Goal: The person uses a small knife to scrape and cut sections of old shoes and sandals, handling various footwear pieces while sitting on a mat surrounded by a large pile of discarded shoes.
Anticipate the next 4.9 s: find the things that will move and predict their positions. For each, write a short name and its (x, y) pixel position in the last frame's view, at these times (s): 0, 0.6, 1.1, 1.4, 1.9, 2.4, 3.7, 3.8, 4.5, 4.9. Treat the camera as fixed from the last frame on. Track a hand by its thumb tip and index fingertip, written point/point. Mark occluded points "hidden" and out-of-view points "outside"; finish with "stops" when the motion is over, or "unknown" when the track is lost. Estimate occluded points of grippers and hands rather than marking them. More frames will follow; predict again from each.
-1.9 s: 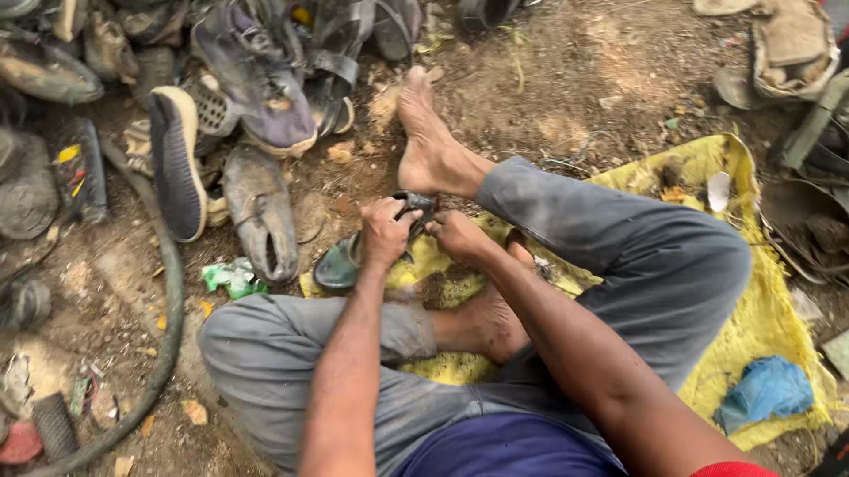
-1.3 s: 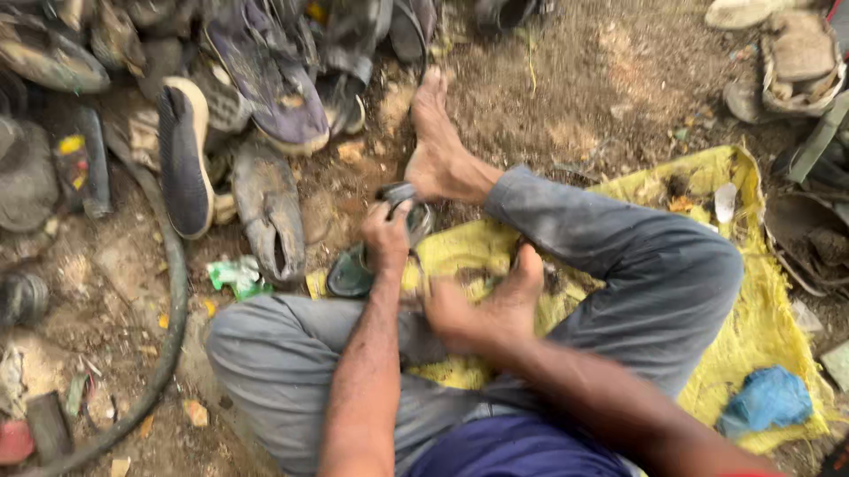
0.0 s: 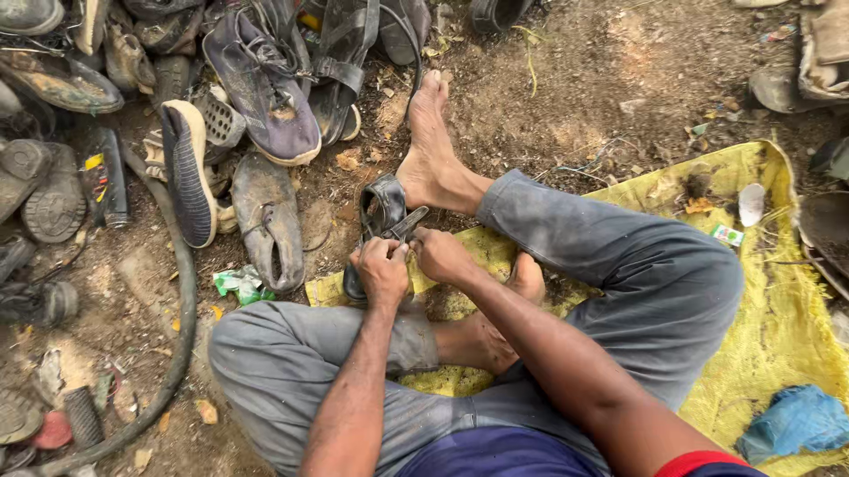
yellow-handled knife: (413, 241) (410, 309) (431, 307) (451, 306) (440, 320) (433, 212) (412, 272) (422, 290) (421, 271) (449, 246)
black leather shoe's sole: (377, 238) (398, 244) (424, 244) (440, 244) (417, 247) (417, 247) (417, 247) (417, 247) (417, 247) (422, 257)
black leather shoe upper: (382, 223) (391, 223) (414, 219) (422, 219) (358, 255) (354, 250) (346, 244) (344, 249) (310, 294) hidden
left hand: (407, 243)/(400, 247) (402, 237)/(398, 238) (442, 250)/(432, 257) (444, 235)/(448, 244) (388, 252)/(373, 253) (383, 271)/(367, 270) (383, 251)/(381, 261) (379, 250)/(375, 262) (331, 283)/(311, 271) (413, 260)/(384, 254)
right hand: (414, 242)/(412, 241) (415, 315)/(414, 313) (439, 310)/(443, 323) (453, 310)/(456, 329) (442, 333)/(449, 339) (426, 237)/(443, 230) (421, 281)/(416, 275) (430, 300)/(425, 291) (414, 311)/(416, 286) (543, 151)/(558, 137)

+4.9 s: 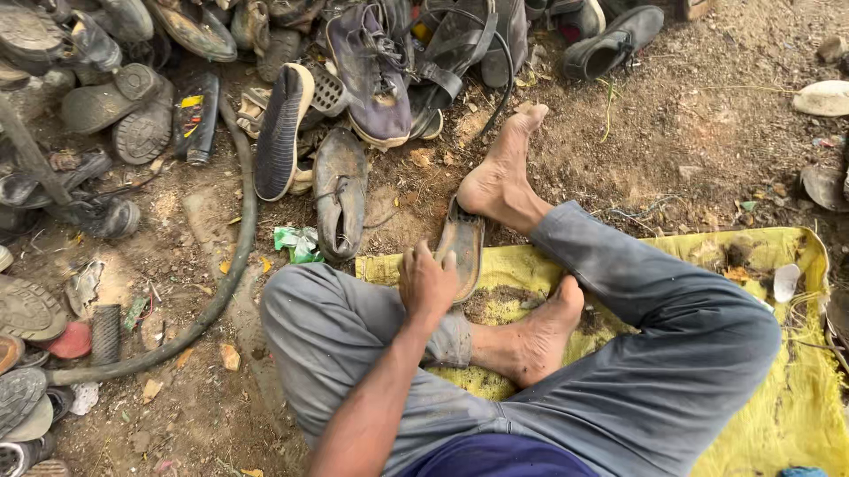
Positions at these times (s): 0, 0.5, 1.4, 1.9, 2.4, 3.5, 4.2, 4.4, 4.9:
yellow-handled knife: (491, 245) (530, 226) (502, 233) (484, 235) (495, 232) (440, 221) (434, 213) (454, 266) (437, 250)
black leather shoe's sole: (459, 252) (309, 289) (208, 120) hidden hidden hidden hidden hidden hidden
navy knit slip-on shoe with cream sole: (283, 131) (283, 131) (283, 131) (239, 121) (425, 193) (419, 212) (419, 198) (422, 206) (435, 204)
left hand: (450, 252)/(423, 241) (324, 330)/(308, 310) (184, 145)/(189, 141) (259, 159)/(239, 159) (471, 219)/(443, 199) (422, 220)/(422, 231) (424, 219)/(425, 221) (427, 217)/(423, 213) (419, 212)/(418, 209)
right hand: (595, 184)/(610, 176) (524, 244)/(525, 234) (495, 250)/(497, 237) (476, 249)/(480, 240) (490, 246)/(491, 233) (451, 236)/(454, 232) (445, 226)/(446, 224) (456, 273)/(460, 268) (440, 259)/(446, 260)

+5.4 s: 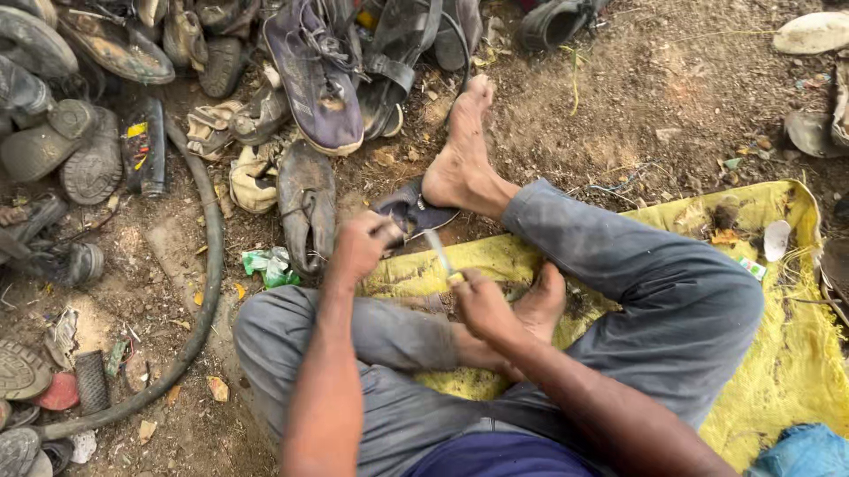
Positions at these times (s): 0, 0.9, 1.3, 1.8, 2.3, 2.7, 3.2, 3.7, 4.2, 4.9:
yellow-handled knife: (447, 266) (490, 245) (490, 248) (462, 251) (454, 265) (451, 281) (426, 254) (460, 273) (461, 241) (424, 236)
navy knit slip-on shoe with cream sole: (409, 216) (374, 215) (412, 196) (407, 200) (401, 194) (410, 193) (408, 198) (412, 203) (395, 235) (397, 226)
left hand: (387, 219)/(383, 209) (432, 247)/(433, 247) (465, 243)/(450, 237) (439, 229)/(427, 235) (446, 228)/(434, 235) (449, 219)/(443, 228) (420, 202)/(422, 202) (439, 232)/(439, 235) (444, 218)/(443, 218) (403, 198)/(405, 194)
right hand: (454, 287)/(450, 287) (493, 265)/(489, 271) (496, 261)/(489, 265) (468, 255)/(474, 259) (457, 272)/(465, 280) (454, 293)/(459, 295) (422, 258)/(427, 267) (458, 279)/(456, 290) (458, 252)/(467, 264) (426, 253)/(430, 263)

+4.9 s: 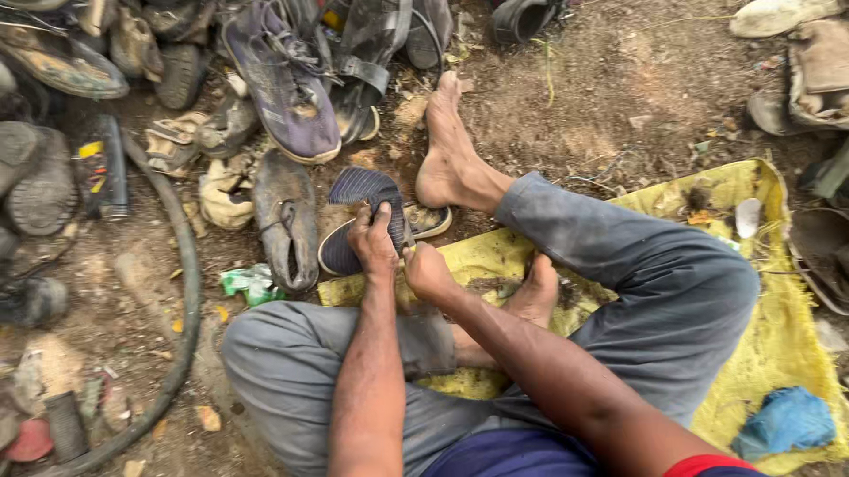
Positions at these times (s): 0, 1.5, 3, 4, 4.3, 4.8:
yellow-handled knife: (409, 245) (438, 285) (480, 287) (485, 288) (464, 263) (439, 283)
navy knit slip-on shoe with cream sole: (382, 237) (415, 233) (418, 249) (402, 208) (405, 200) (393, 197)
left hand: (386, 209)/(388, 205) (427, 227)/(413, 232) (393, 285)/(392, 285) (432, 275)/(428, 274) (425, 254)/(420, 250) (422, 243)/(419, 244)
right hand: (412, 262)/(417, 272) (436, 293)/(444, 309) (484, 305)/(480, 318) (493, 309)/(475, 300) (470, 270)/(473, 280) (442, 290)/(448, 304)

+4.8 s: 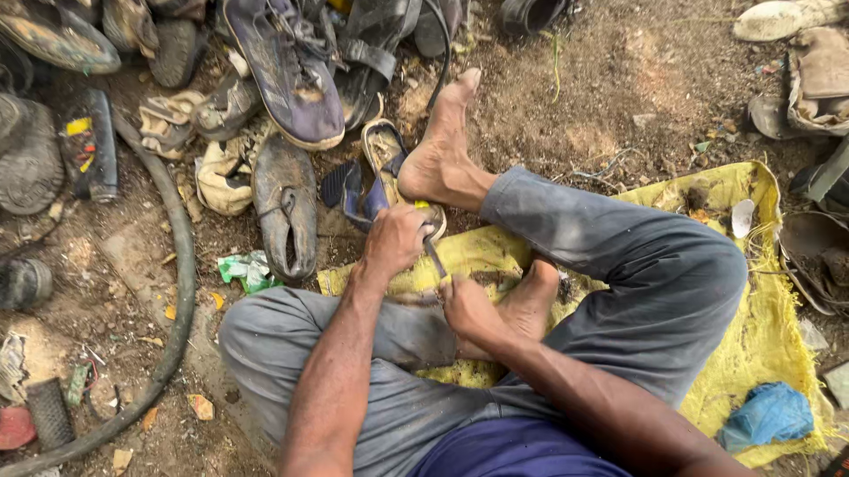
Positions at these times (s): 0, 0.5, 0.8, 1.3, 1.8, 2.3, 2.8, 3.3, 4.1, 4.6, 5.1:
yellow-handled knife: (440, 270) (419, 255) (414, 259) (444, 259) (373, 189) (386, 206) (430, 235) (424, 232) (416, 229) (434, 194) (536, 180)
navy knit slip-on shoe with cream sole: (397, 182) (400, 183) (410, 179) (399, 183) (399, 183) (399, 183) (399, 183) (399, 183) (399, 214) (384, 211) (274, 294)
navy knit shoe upper: hidden hidden hidden (362, 194) (367, 222) (364, 222) (323, 254) hidden hidden hidden hidden
dark insole: hidden hidden hidden hidden hidden hidden hidden hidden (406, 207) (415, 193) (756, 168)
left hand: (426, 229)/(422, 230) (427, 217)/(424, 212) (414, 208)/(413, 203) (391, 195)/(375, 194) (375, 201)/(369, 208) (374, 202)/(372, 214) (345, 212)/(341, 217) (392, 204)/(393, 222) (381, 220)/(386, 214) (367, 221)/(372, 221) (278, 310)/(277, 301)
right hand: (443, 278)/(449, 291) (419, 263)/(421, 271) (401, 269)/(404, 270) (449, 274)/(445, 277) (384, 200)/(374, 181) (407, 223)/(386, 199) (434, 258)/(435, 230) (539, 146)/(552, 129) (401, 240)/(412, 231) (436, 213)/(442, 225) (516, 89)/(500, 104)

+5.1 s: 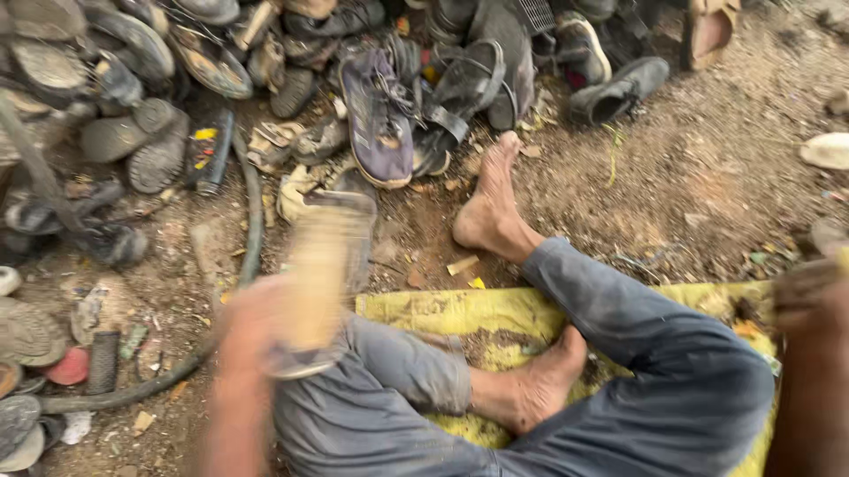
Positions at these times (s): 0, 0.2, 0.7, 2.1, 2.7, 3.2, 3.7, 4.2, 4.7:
yellow-handled knife: (583, 246) (635, 251) (529, 281) (592, 287) (526, 316) (467, 286) (473, 300) (465, 300) (453, 301)
purple lace-up sneaker: (377, 117) (377, 117) (382, 116) (422, 269) (475, 268) (467, 266) (467, 254) (470, 253) (475, 250)
left hand: (317, 303)/(319, 294) (295, 343)/(286, 339) (383, 157)/(388, 169) (398, 288)/(376, 259) (445, 278)/(435, 267) (446, 272)/(443, 278) (452, 267)/(443, 275) (450, 272)/(444, 266) (452, 273)/(448, 266)
right hand: (580, 159)/(564, 169) (606, 261)/(594, 259) (529, 294)/(534, 313) (590, 306)/(578, 315) (542, 340)/(544, 327) (477, 306)/(480, 303) (484, 318)/(485, 316) (470, 313)/(465, 315) (449, 314)/(453, 314)

